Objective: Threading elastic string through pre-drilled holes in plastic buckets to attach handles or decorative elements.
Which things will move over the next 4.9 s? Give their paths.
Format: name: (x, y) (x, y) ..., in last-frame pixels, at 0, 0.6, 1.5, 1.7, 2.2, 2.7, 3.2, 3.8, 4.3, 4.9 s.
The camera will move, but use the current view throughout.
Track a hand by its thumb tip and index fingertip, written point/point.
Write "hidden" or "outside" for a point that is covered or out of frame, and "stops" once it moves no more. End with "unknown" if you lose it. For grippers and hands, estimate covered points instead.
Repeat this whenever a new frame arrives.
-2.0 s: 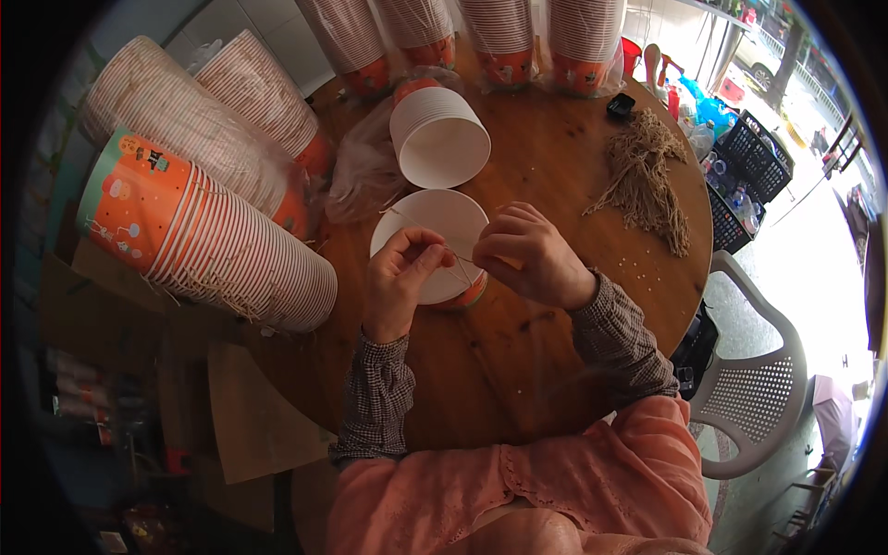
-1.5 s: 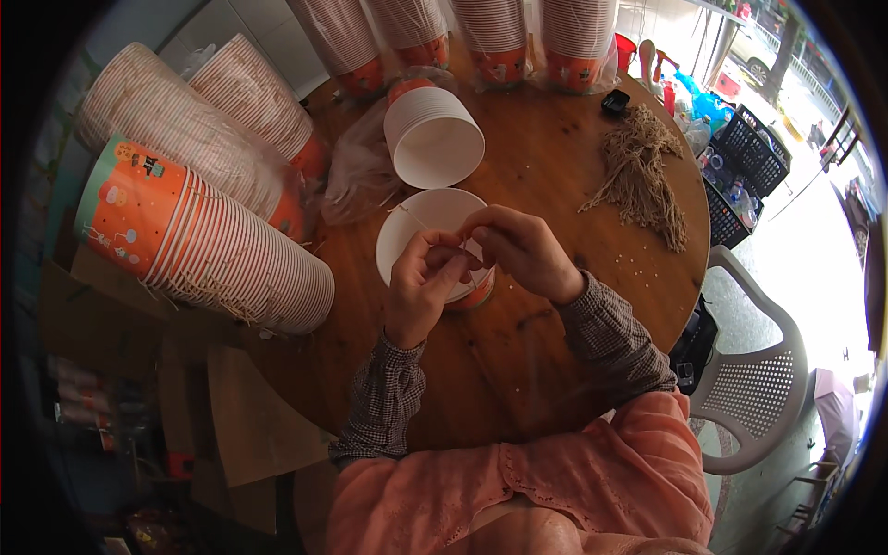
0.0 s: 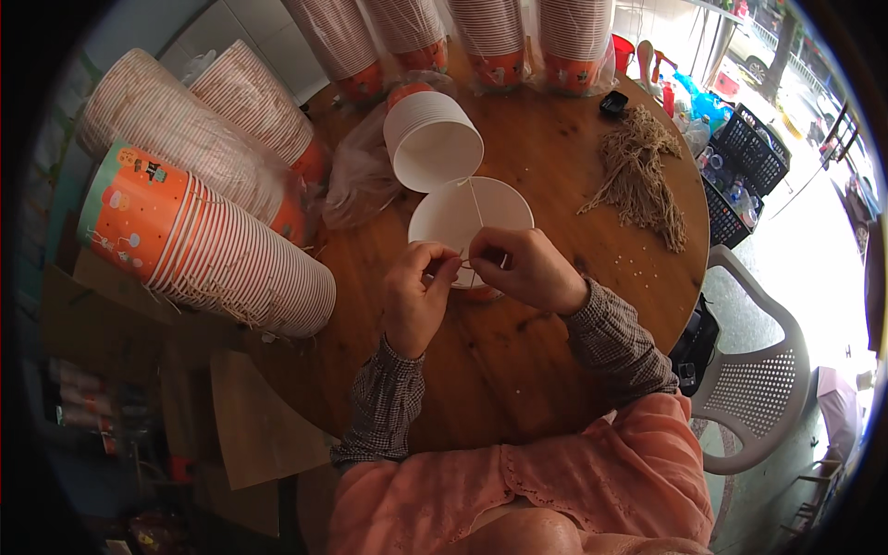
orange printed paper bucket: (470, 230) (478, 230) (488, 232) (492, 235) (494, 236) (497, 241) (497, 240) (475, 235) (439, 235) (90, 175)
thin beige string: (479, 225) (487, 217) (498, 219) (482, 248) (484, 246) (502, 212) (546, 220) (530, 232) hidden hidden
left hand: (455, 258)/(450, 253) (458, 260)/(461, 257) (463, 264)/(466, 256) (466, 270)/(467, 266) (473, 286)/(472, 284) (479, 266)/(478, 259) (493, 294)/(488, 294) (470, 287)/(471, 279) (472, 258)/(462, 257) (74, 235)/(78, 229)
right hand: (480, 265)/(479, 259) (481, 260)/(480, 254) (476, 252)/(477, 250) (485, 238)/(486, 236) (489, 234)/(491, 232) (483, 243)/(483, 236) (553, 163)/(556, 151) (541, 222)/(543, 227) (498, 330)/(489, 314) (508, 308)/(503, 302)

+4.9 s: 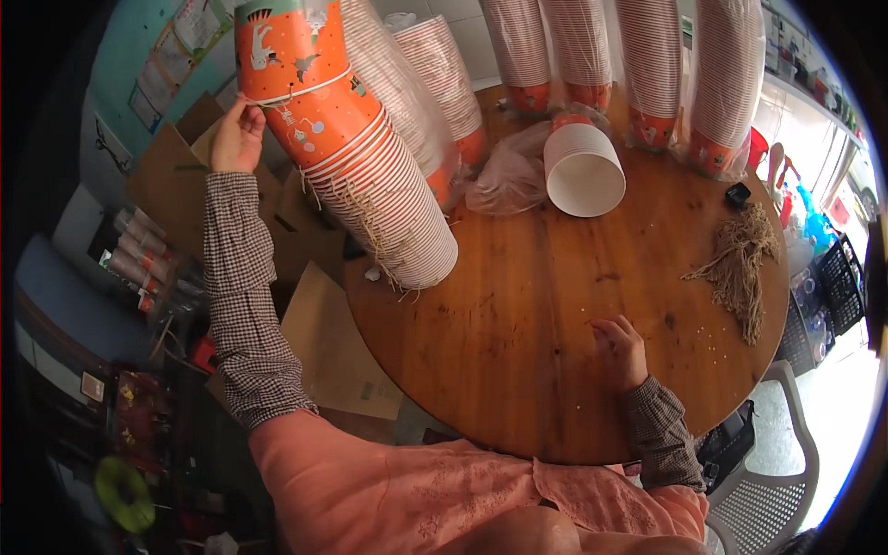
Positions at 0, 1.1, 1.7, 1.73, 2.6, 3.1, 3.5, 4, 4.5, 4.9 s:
orange printed paper bucket: (294, 53) (317, 100) stops
orange printed paper bucket: (586, 183) (586, 183) (590, 180) (590, 181) (562, 241) (551, 249) stops
thin beige string: hidden hidden hidden hidden hidden (698, 272) (697, 271) (637, 310) (644, 308) (652, 306)
left hand: (243, 95)/(249, 93) (506, 248)/(507, 246) (552, 195)/(545, 192) (552, 194)/(544, 191) (515, 250)/(507, 245) (506, 263)/(500, 257) (512, 272)/(503, 279) (544, 310)/(548, 341) (557, 321)/(554, 330) (565, 322)/(564, 319)
right hand: (601, 330)/(600, 323) (626, 243)/(627, 239) (620, 194)/(628, 197) (619, 193)/(628, 196) (692, 259)/(693, 256) (707, 271)/(707, 269) (656, 291)/(656, 290) (569, 334)/(573, 331) (573, 334)/(574, 332) (586, 323)/(588, 320)

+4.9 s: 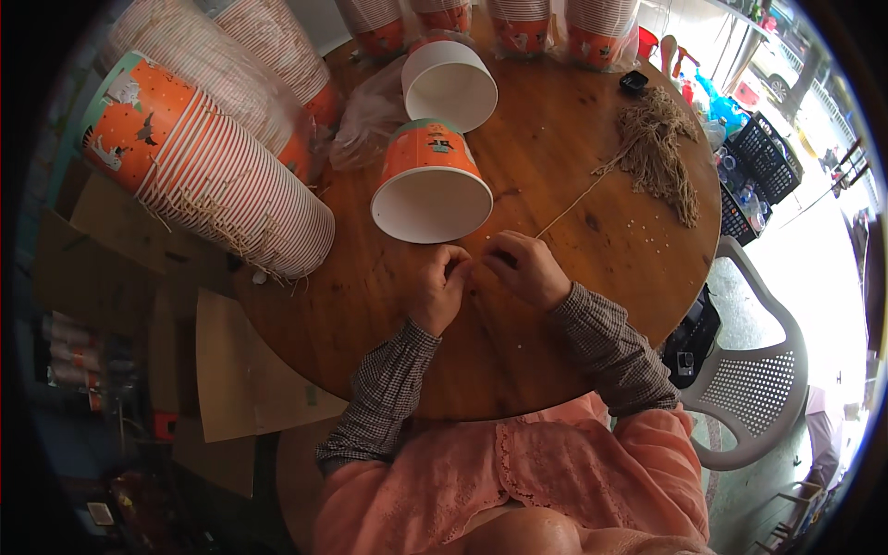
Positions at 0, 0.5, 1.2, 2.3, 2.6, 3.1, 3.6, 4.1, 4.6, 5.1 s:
orange printed paper bucket: (430, 183) (429, 175) (423, 193) (440, 189) (449, 186) (456, 182) (447, 186) (430, 196) (420, 202) (398, 196)
thin beige string: (566, 212) (560, 208) (545, 215) (543, 216) (545, 213) (553, 212) (552, 212) (549, 215) (545, 215) (531, 222)
left hand: (470, 259)/(468, 257) (472, 237)/(454, 209) (429, 238)/(425, 227) (419, 234)/(424, 231) (435, 238)/(434, 229) (467, 255)/(461, 248) (470, 258)/(465, 248) (461, 242)/(457, 230) (458, 248)/(454, 239) (448, 229)/(448, 220)
right hand: (494, 254)/(496, 249) (478, 225)/(474, 220) (474, 246)/(473, 237) (469, 248)/(473, 239) (473, 244)/(476, 235) (483, 237)/(488, 230) (482, 239)/(487, 231) (480, 239)/(482, 230) (478, 244)/(479, 233) (475, 251)/(470, 234)

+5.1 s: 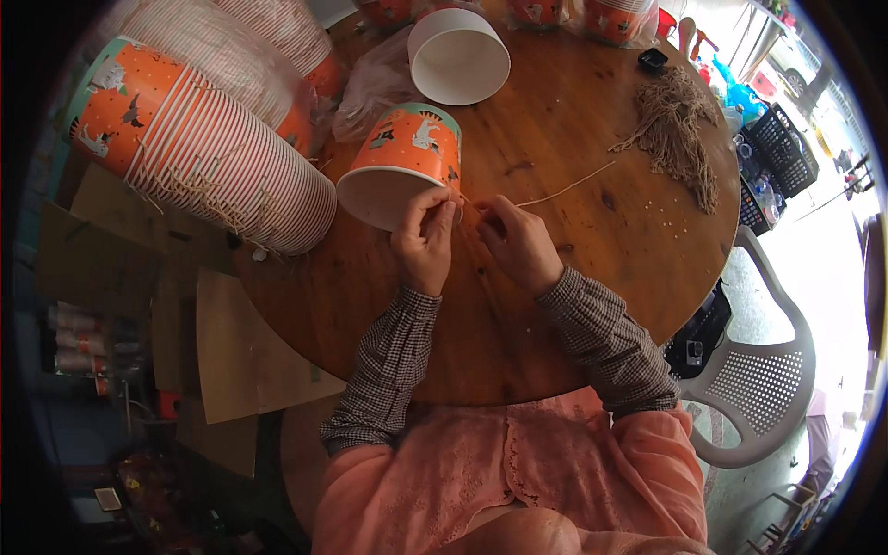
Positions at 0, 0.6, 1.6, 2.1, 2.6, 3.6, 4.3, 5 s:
orange printed paper bucket: (402, 166) (432, 154) (460, 127) (464, 113) (463, 114) (470, 110) (535, 134) (488, 139)
thin beige string: (547, 198) (571, 184) (562, 187) (555, 194) (549, 195) (495, 174) (487, 195) (485, 211)
left hand: (458, 203)/(457, 193) (496, 206)/(499, 198) (488, 201)/(493, 200) (482, 199)/(487, 198) (461, 189)/(467, 184) (459, 187)/(462, 184) (476, 200)/(487, 198) (458, 193)/(474, 196)
right hand: (485, 227)/(481, 209) (518, 201)/(514, 190) (500, 193)/(503, 182) (487, 198)/(494, 193) (480, 177)/(482, 166) (503, 193)/(506, 189) (497, 184)/(488, 174) (489, 190)/(486, 181)

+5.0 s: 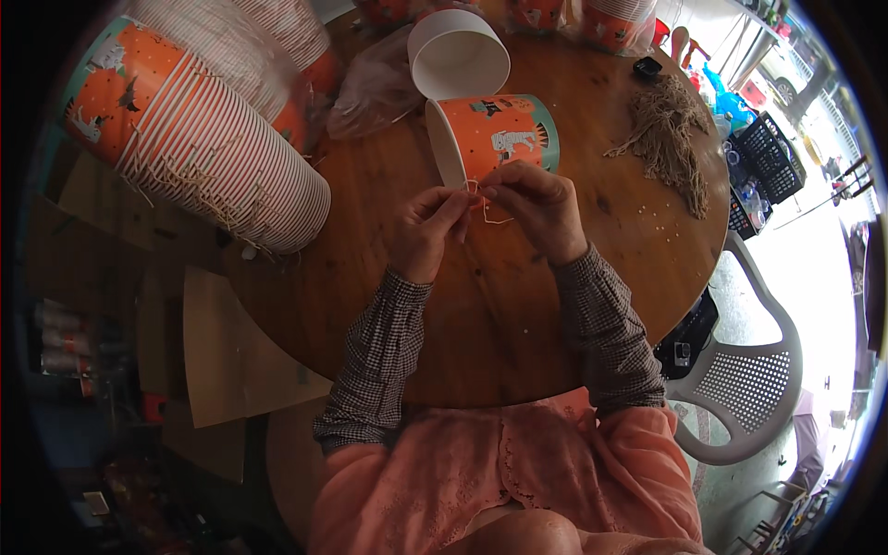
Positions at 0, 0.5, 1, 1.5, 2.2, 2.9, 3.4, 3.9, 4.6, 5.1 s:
thin beige string: (486, 211) (485, 198) (463, 186) (464, 189) (466, 193) (468, 194) (467, 205) (470, 205) (470, 200) (494, 226)
left hand: (459, 192)/(475, 196) (455, 188)/(457, 180) (444, 182)/(451, 181) (457, 194)/(471, 185) (449, 190)/(455, 186) (458, 192)/(463, 187) (461, 192)/(457, 187) (460, 193)/(466, 189) (451, 194)/(466, 193) (464, 197)/(471, 191)
right hand: (492, 190)/(488, 181) (497, 181)/(502, 175) (476, 209)/(467, 201) (467, 191)/(470, 184) (475, 193)/(469, 185) (476, 194)/(479, 194) (476, 198)/(480, 196) (481, 198)/(483, 192) (479, 203)/(481, 190) (498, 184)/(495, 183)

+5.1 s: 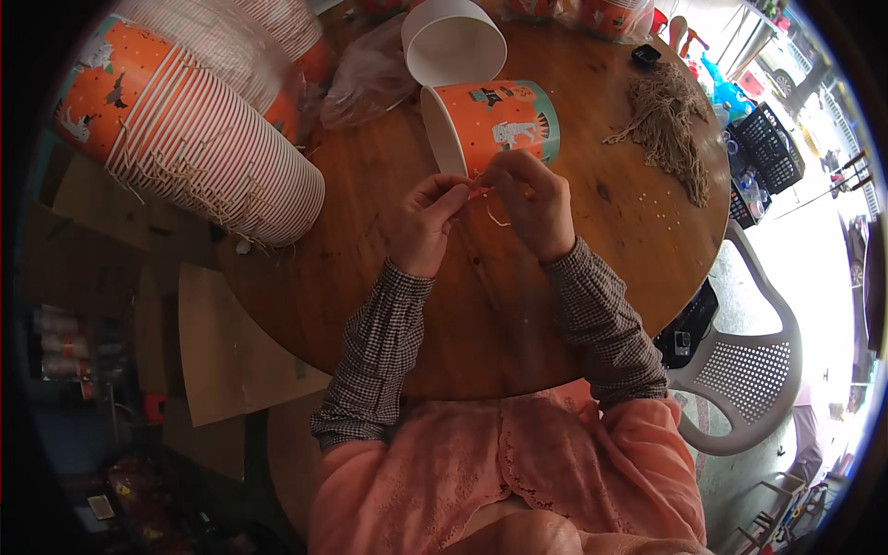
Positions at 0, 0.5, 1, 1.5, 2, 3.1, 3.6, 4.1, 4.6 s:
orange printed paper bucket: (490, 128) (488, 130) (489, 129) (493, 123) (499, 138) (530, 193) (484, 192) (485, 216) (490, 214)
thin beige string: (493, 215) (494, 207) (486, 182) (474, 232) (466, 229) (487, 335) (479, 349) (492, 288) (495, 232)
left hand: (461, 186)/(469, 179) (466, 190)/(469, 188) (472, 188)/(468, 178) (464, 197)/(478, 189) (468, 190)/(474, 202) (493, 253)/(513, 258) (474, 252)/(491, 259) (426, 274)/(422, 257) (473, 282)/(468, 264)
right hand: (496, 172)/(493, 171) (508, 166)/(509, 161) (508, 174)/(505, 174) (476, 211)/(479, 192) (447, 285)/(430, 265) (485, 414)/(459, 405) (491, 426)/(466, 419) (585, 325)/(569, 297) (551, 196)/(561, 182)

